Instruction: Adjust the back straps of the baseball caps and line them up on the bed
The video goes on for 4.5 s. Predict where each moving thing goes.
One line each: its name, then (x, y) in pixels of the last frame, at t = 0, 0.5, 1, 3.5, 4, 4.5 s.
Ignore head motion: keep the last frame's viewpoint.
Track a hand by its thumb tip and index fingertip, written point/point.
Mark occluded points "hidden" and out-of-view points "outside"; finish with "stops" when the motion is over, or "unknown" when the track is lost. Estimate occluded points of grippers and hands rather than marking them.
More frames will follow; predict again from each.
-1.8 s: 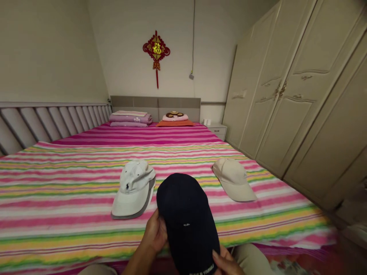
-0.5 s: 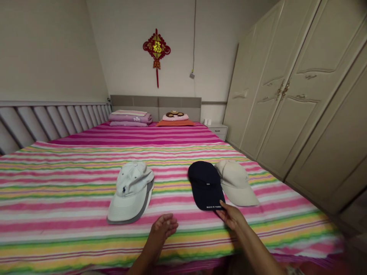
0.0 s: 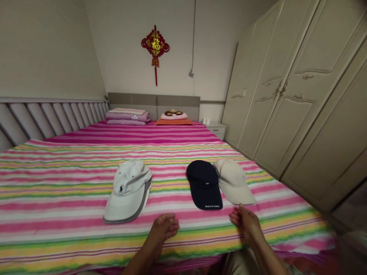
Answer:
white baseball cap with dark logo: (128, 189) (128, 189) (128, 189) (85, 191) (148, 197) (174, 242)
left hand: (176, 217)/(175, 217) (202, 204)/(202, 207) (202, 206)/(202, 209) (69, 214)/(68, 208) (137, 241)/(132, 223) (140, 248)/(145, 241)
right hand: (235, 202)/(236, 208) (246, 200)/(243, 199) (243, 204)/(246, 205) unknown

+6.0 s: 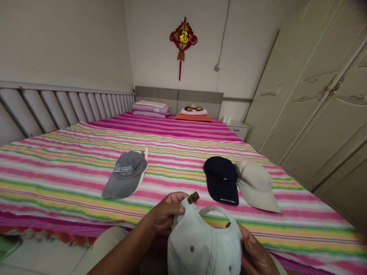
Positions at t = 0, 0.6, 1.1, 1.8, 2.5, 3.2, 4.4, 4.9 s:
white baseball cap with dark logo: (204, 244) (208, 251) (209, 255) (209, 257) (203, 251) (205, 256) (209, 261) (209, 258)
left hand: (185, 211)/(193, 201) (200, 214)/(205, 204) (206, 215)/(209, 208) (212, 219)/(211, 208) (201, 199)/(204, 197) (206, 206)/(206, 200) (211, 217)/(213, 210) (211, 216)/(214, 206)
right hand: (245, 240)/(225, 224) (263, 229)/(249, 220) (218, 213)/(218, 217) (210, 207)/(215, 213) (225, 203)/(225, 211) (224, 210)/(230, 222) (218, 209)/(222, 222) (217, 209)/(223, 221)

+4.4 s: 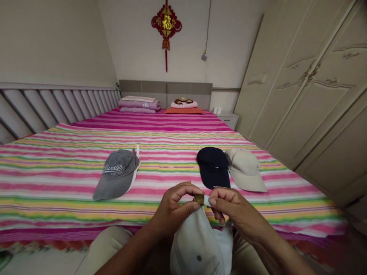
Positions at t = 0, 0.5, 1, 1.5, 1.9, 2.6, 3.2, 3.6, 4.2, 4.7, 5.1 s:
white baseball cap with dark logo: (200, 246) (200, 243) (198, 243) (198, 243) (198, 243) (197, 246) (197, 245) (195, 245) (195, 247) (193, 247) (192, 249)
left hand: (200, 205)/(202, 198) (201, 204)/(203, 195) (201, 205)/(202, 198) (200, 207)/(203, 197) (199, 205)/(201, 197) (200, 209)/(201, 199) (197, 205)/(199, 195) (195, 203)/(197, 192) (198, 205)/(195, 188) (196, 205)/(194, 192) (195, 207)/(194, 195)
right hand: (207, 197)/(212, 208) (206, 197)/(212, 207) (206, 197)/(211, 208) (204, 199)/(209, 210) (203, 198)/(209, 208) (203, 200)/(211, 211) (202, 197)/(207, 211) (201, 200)/(205, 205) (200, 201)/(208, 200) (198, 200)/(202, 210) (198, 201)/(202, 211)

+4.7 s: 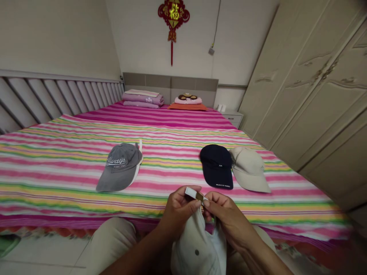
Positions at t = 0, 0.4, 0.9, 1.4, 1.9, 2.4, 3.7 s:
left hand: (201, 202)/(199, 189) (201, 204)/(199, 192) (199, 199)/(199, 188) (191, 189)/(206, 192) (198, 187)/(198, 199) (203, 204)/(202, 205) (198, 199)/(196, 203)
right hand: (204, 198)/(207, 208) (203, 199)/(207, 209) (204, 195)/(206, 206) (205, 199)/(210, 208) (206, 202)/(210, 209) (204, 203)/(209, 210) (213, 196)/(212, 202)

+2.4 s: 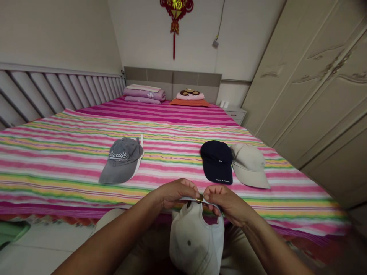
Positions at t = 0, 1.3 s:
right hand: (202, 196)/(206, 202) (211, 189)/(210, 195)

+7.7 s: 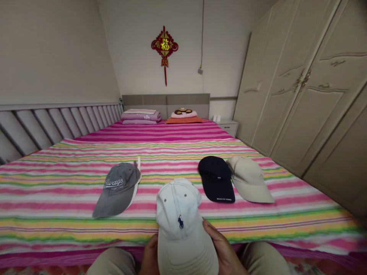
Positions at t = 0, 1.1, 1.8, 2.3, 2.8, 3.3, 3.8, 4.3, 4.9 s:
white baseball cap with dark logo: (182, 225) (180, 202) (184, 174) (184, 177) (184, 177) (186, 178) (188, 181) stops
left hand: (163, 232)/(170, 231) (161, 202)/(160, 194) (173, 178)/(170, 168) (175, 182)/(174, 175) (176, 182)/(177, 173) (177, 185)/(177, 177) (178, 186)/(181, 178) (178, 187)/(176, 181) (187, 209)/(180, 188)
right hand: (204, 224)/(197, 218) (205, 213)/(198, 196) (197, 184)/(197, 178) (194, 189)/(197, 185) (195, 190)/(199, 186) (197, 194)/(199, 189) (198, 197)/(201, 192) (202, 206)/(202, 199) (199, 208)/(198, 199)

